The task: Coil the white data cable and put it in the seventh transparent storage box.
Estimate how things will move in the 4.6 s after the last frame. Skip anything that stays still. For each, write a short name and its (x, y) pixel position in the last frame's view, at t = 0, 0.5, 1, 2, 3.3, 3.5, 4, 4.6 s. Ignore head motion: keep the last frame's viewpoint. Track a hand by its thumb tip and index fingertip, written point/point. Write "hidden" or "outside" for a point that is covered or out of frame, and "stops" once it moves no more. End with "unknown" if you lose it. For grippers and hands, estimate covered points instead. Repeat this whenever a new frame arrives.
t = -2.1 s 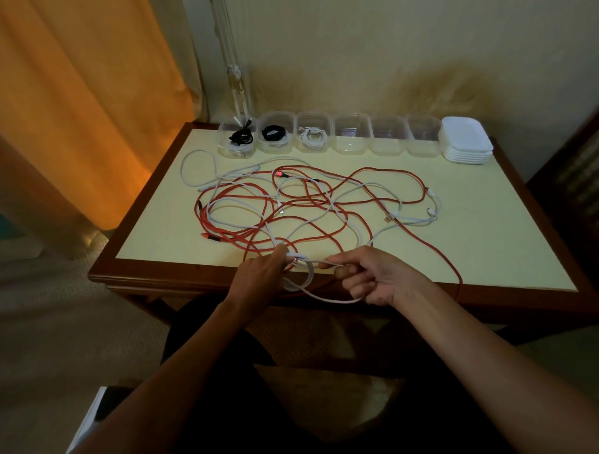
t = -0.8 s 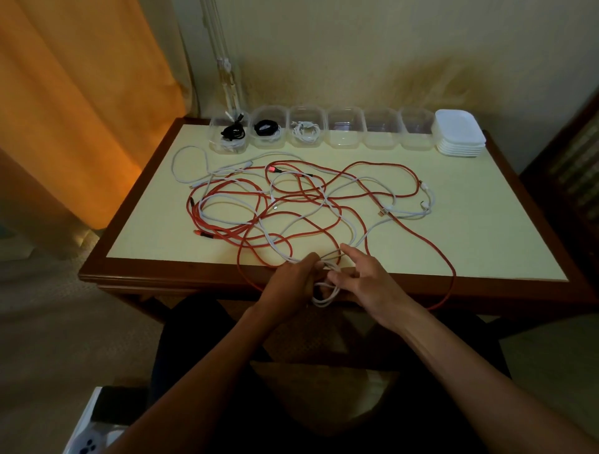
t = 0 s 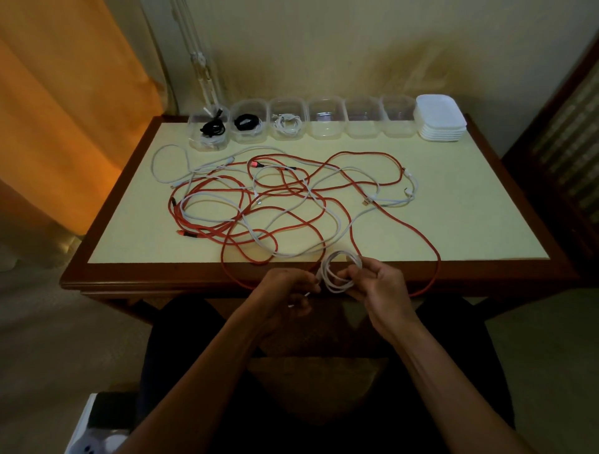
white data cable: (338, 271) (313, 288) (316, 278) (328, 275) (310, 284) (305, 294) (299, 304) (319, 299)
left hand: (313, 279)/(318, 285) (301, 291)/(303, 300) (264, 268)/(286, 279) (270, 275)/(268, 264) (275, 300)/(289, 287) (292, 293)/(307, 276) (294, 278)/(302, 271) (315, 289)/(324, 282)
right hand: (350, 269)/(340, 263) (324, 282)/(316, 283) (330, 276)/(320, 279) (343, 275)/(335, 272) (328, 275)/(320, 266) (319, 284)/(312, 277) (312, 282)/(310, 263) (364, 240)/(357, 244)

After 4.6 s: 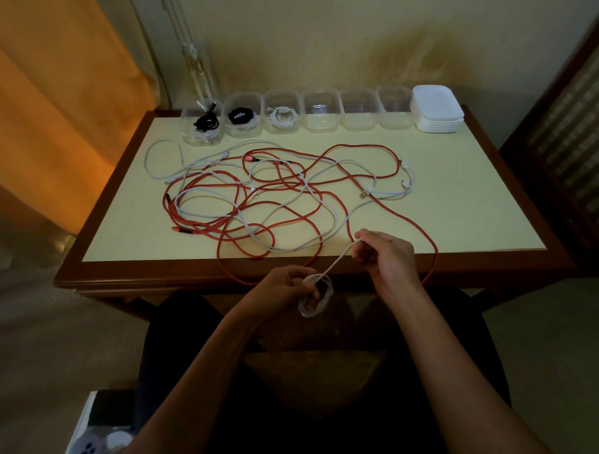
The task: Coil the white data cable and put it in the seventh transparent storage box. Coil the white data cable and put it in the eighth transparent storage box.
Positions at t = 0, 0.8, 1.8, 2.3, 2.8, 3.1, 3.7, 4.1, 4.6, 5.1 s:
white data cable: (316, 293) (310, 283) (314, 282) (313, 281) (311, 275) (304, 246) (335, 159) (326, 112) (316, 109) (320, 110)
left hand: (312, 283)/(320, 276) (299, 268)/(304, 284) (302, 267)/(309, 280) (299, 265)/(308, 277) (297, 263)/(305, 278) (290, 234)/(299, 242) (281, 160)/(271, 144) (281, 168)/(276, 157) (278, 167)/(276, 157) (278, 165)/(284, 154)
right hand: (361, 233)/(354, 237) (334, 263)/(330, 258) (327, 276)/(321, 274) (321, 273)/(316, 286) (314, 257)/(298, 268) (308, 238)/(312, 228) (341, 144)/(334, 140) (338, 104)/(340, 98) (327, 102)/(323, 101) (306, 185)/(298, 163)

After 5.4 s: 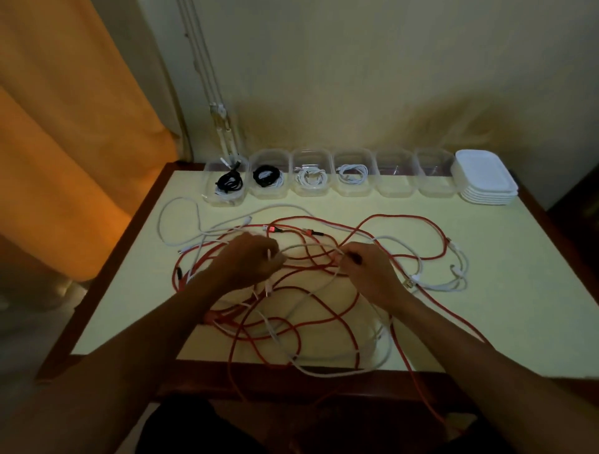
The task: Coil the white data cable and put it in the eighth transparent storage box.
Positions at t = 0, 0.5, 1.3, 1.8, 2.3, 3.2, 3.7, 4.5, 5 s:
white data cable: (311, 246) (279, 299) (270, 304) (306, 298) (410, 285) (380, 351) (356, 345) (367, 366) outside
left hand: (284, 252)/(275, 262) (249, 308)/(241, 311) (237, 312)/(234, 301) (260, 293)/(253, 267) (278, 291)/(283, 266) (352, 297)/(365, 305) (348, 315)/(355, 313) (355, 319)/(359, 334) (323, 353)/(306, 387)
right hand: (335, 252)/(334, 261) (287, 329)/(300, 327) (295, 316)/(293, 326) (337, 305)/(346, 337) (447, 282)/(467, 318) (409, 397)/(411, 415) (514, 281)/(521, 286) (504, 233)/(422, 276) (379, 413)/(372, 443)

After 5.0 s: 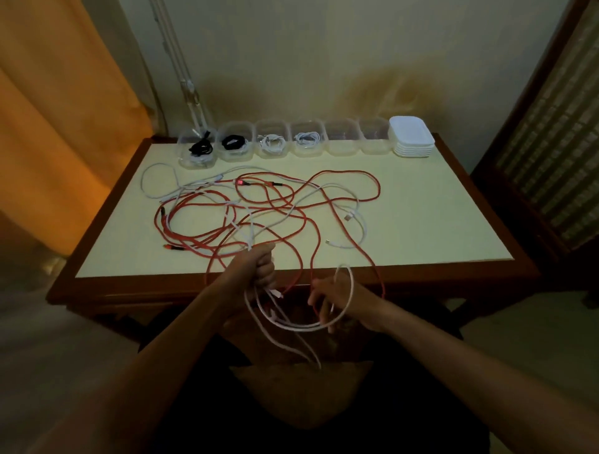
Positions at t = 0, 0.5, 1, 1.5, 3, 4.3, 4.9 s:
white data cable: (295, 326) (296, 348) (297, 301) (305, 293) (297, 292) (315, 288) (311, 270)
left hand: (274, 245)/(261, 262) (286, 273)/(284, 265) (273, 311)/(268, 291) (306, 279)/(310, 284) (308, 293)/(329, 278) (300, 243)/(307, 254) (300, 254)/(291, 274)
right hand: (315, 280)/(312, 305) (341, 289)/(351, 312) (336, 271)/(352, 281) (323, 287)/(321, 294) (310, 250)/(319, 264) (312, 279)/(290, 281) (308, 251)/(319, 254)

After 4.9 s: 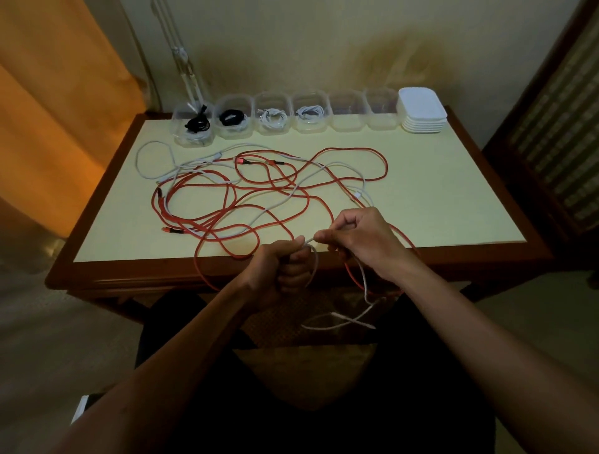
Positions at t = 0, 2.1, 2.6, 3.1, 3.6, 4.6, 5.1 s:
white data cable: (316, 255) (301, 258) (301, 243) (307, 261) (276, 271) (324, 282) (308, 243)
left hand: (305, 238)/(296, 259) (225, 210)/(235, 204) (266, 206)/(268, 215) (278, 223)/(297, 242) (242, 226)/(252, 219) (308, 285)/(305, 300) (294, 250)/(295, 269)
right hand: (314, 235)/(325, 238) (352, 263)/(344, 266) (297, 263)/(296, 269) (288, 284)/(287, 292) (282, 285)/(284, 288) (345, 248)/(341, 249) (353, 223)/(337, 211)

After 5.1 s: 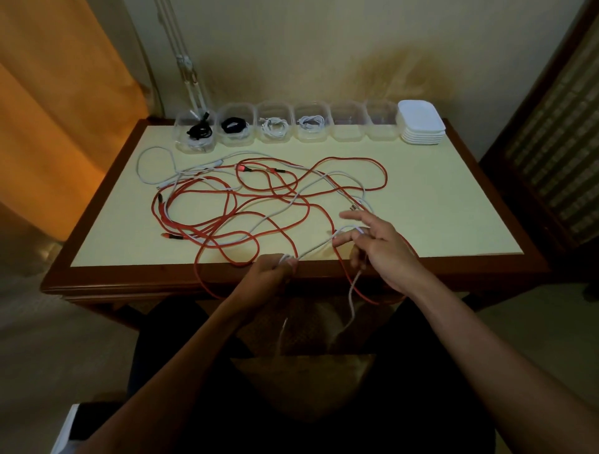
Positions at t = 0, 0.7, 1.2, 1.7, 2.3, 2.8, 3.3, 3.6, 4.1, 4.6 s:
white data cable: (309, 252) (278, 253) (291, 272) (289, 236) (290, 258) (294, 270) (304, 256) (302, 270) stops
left hand: (295, 258)/(296, 278) (267, 222)/(279, 222) (285, 243)/(308, 282) (264, 211)/(284, 235) (289, 235)/(295, 270) (290, 234)/(288, 271) (292, 237)/(305, 256) (292, 239)/(299, 263) (292, 239)/(297, 259) (291, 241)/(305, 261)
right hand: (354, 232)/(339, 220) (300, 290)/(294, 294) (318, 239)/(306, 250) (305, 253)/(299, 269) (305, 246)/(309, 267) (295, 244)/(298, 267) (310, 229)/(297, 250) (310, 236)/(312, 238) (321, 249)/(303, 254) (307, 255)/(305, 241)

